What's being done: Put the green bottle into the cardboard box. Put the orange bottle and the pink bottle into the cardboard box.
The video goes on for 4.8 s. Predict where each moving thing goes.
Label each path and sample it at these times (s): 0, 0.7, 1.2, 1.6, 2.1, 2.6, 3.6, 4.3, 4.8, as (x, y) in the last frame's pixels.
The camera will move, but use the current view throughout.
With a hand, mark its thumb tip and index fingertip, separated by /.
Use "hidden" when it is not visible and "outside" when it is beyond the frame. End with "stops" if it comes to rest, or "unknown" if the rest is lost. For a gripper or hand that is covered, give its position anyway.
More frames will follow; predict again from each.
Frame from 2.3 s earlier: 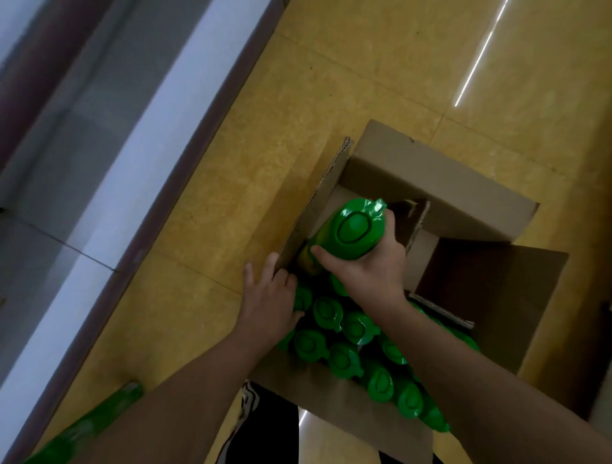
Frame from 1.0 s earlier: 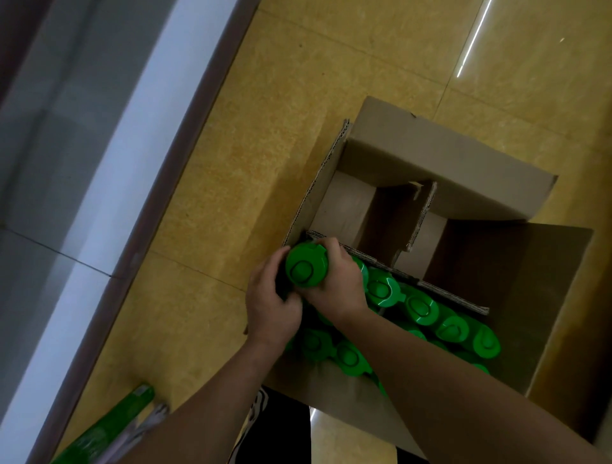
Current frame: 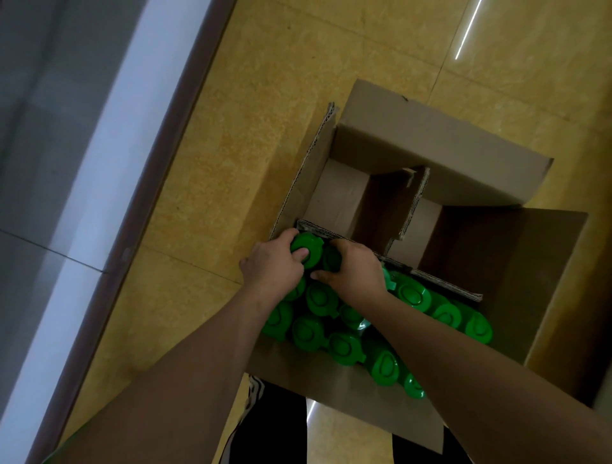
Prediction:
left hand: (301, 245)/(294, 228) (296, 259)/(286, 233) (289, 280)/(283, 251) (358, 437)/(308, 307) unknown
right hand: (310, 271)/(330, 239) (339, 275)/(359, 264) (415, 299)/(414, 327) outside unknown

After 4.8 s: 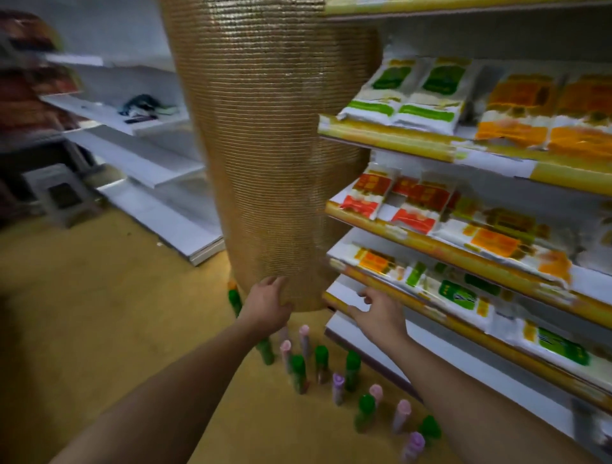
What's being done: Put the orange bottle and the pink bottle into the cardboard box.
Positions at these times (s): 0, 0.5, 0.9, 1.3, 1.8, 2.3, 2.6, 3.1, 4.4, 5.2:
white spray can with orange cap: (231, 285) (231, 285) (231, 285) (231, 285) (231, 285) (231, 285) (231, 285) (225, 269) (100, 117) (407, 325)
green and pink spray can: (235, 302) (235, 302) (235, 302) (235, 302) (235, 302) (235, 302) (235, 302) (230, 286) (23, 194) outside
left hand: (293, 303)/(286, 276) (190, 277)/(184, 259) (176, 262)/(169, 249) (179, 227)/(174, 220) (195, 232)/(200, 227) (214, 281)/(217, 273) (230, 299)/(235, 283) (234, 271)/(233, 267) (34, 60)/(111, 59) unknown
right hand: (347, 302)/(358, 292) (242, 274)/(257, 266) (222, 253)/(225, 255) (222, 224)/(222, 227) (215, 250)/(226, 255) (220, 292)/(237, 295) (223, 304)/(243, 304) (223, 282)/(234, 284) (30, 108)/(4, 117) unknown

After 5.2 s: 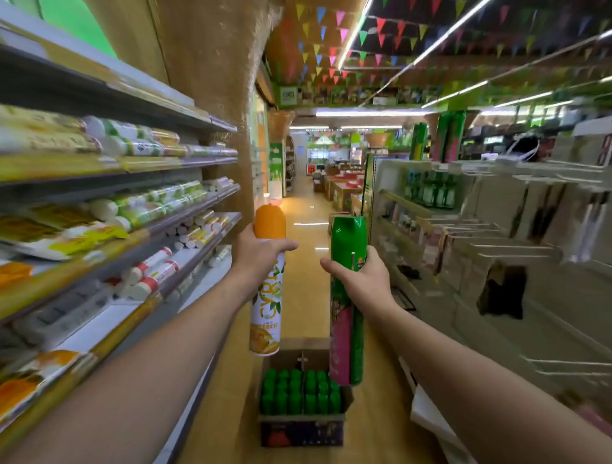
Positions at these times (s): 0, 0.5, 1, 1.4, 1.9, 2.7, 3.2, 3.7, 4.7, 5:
white spray can with orange cap: (268, 282) (284, 263) (290, 249) (290, 252) (304, 258) (298, 317) (297, 360) (297, 371) stops
green and pink spray can: (347, 300) (327, 270) (323, 251) (317, 253) (327, 261) (324, 321) (317, 360) (310, 367) stops
left hand: (301, 241)/(277, 235) (304, 237)/(289, 231) (305, 227)/(292, 226) (304, 235)/(294, 235) (316, 242)/(307, 245) (306, 317)/(297, 315) (305, 361)/(296, 357) (302, 373)/(298, 367) (278, 369)/(274, 372) (279, 362)/(273, 365)
right hand: (323, 259)/(345, 249) (312, 244)/(325, 241) (310, 231)/(320, 230) (307, 238)/(317, 237) (318, 249)/(327, 249) (317, 321)/(323, 320) (310, 362)/(316, 357) (303, 368)/(310, 365) (292, 356)/(299, 352) (288, 354)/(295, 350)

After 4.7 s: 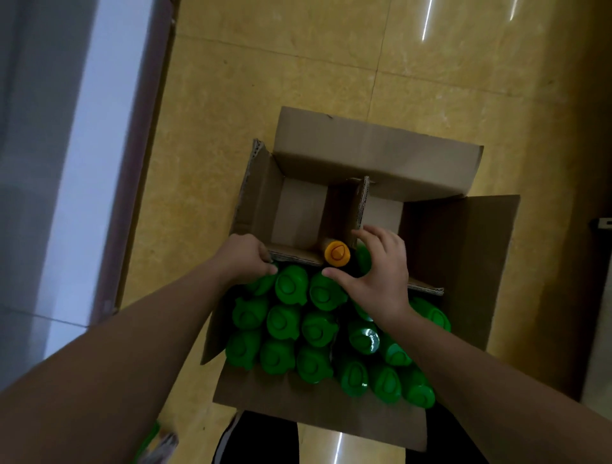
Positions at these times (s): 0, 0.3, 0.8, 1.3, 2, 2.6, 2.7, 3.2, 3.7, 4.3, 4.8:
left hand: (277, 269)/(268, 261) (278, 264)/(265, 242) unknown
right hand: (325, 271)/(353, 234) (308, 275)/(341, 241) unknown

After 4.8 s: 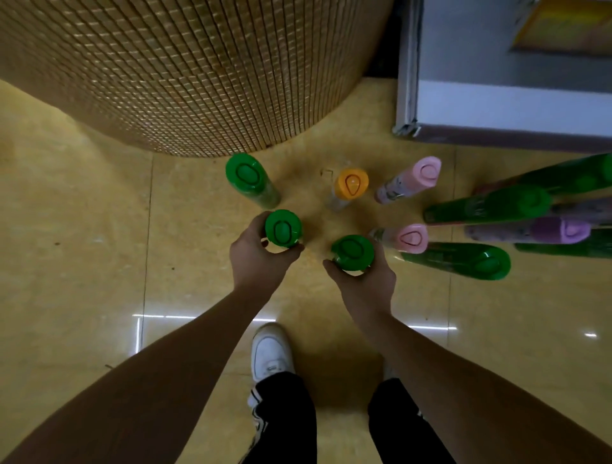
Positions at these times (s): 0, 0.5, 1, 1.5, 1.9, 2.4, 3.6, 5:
green and pink spray can: (283, 230) (396, 164) hidden hidden hidden hidden hidden outside
green and pink spray can: (352, 254) outside hidden hidden hidden hidden hidden outside
left hand: (303, 247)/(272, 215) (541, 296)/(390, 107) unknown
right hand: (325, 264)/(355, 241) outside unknown

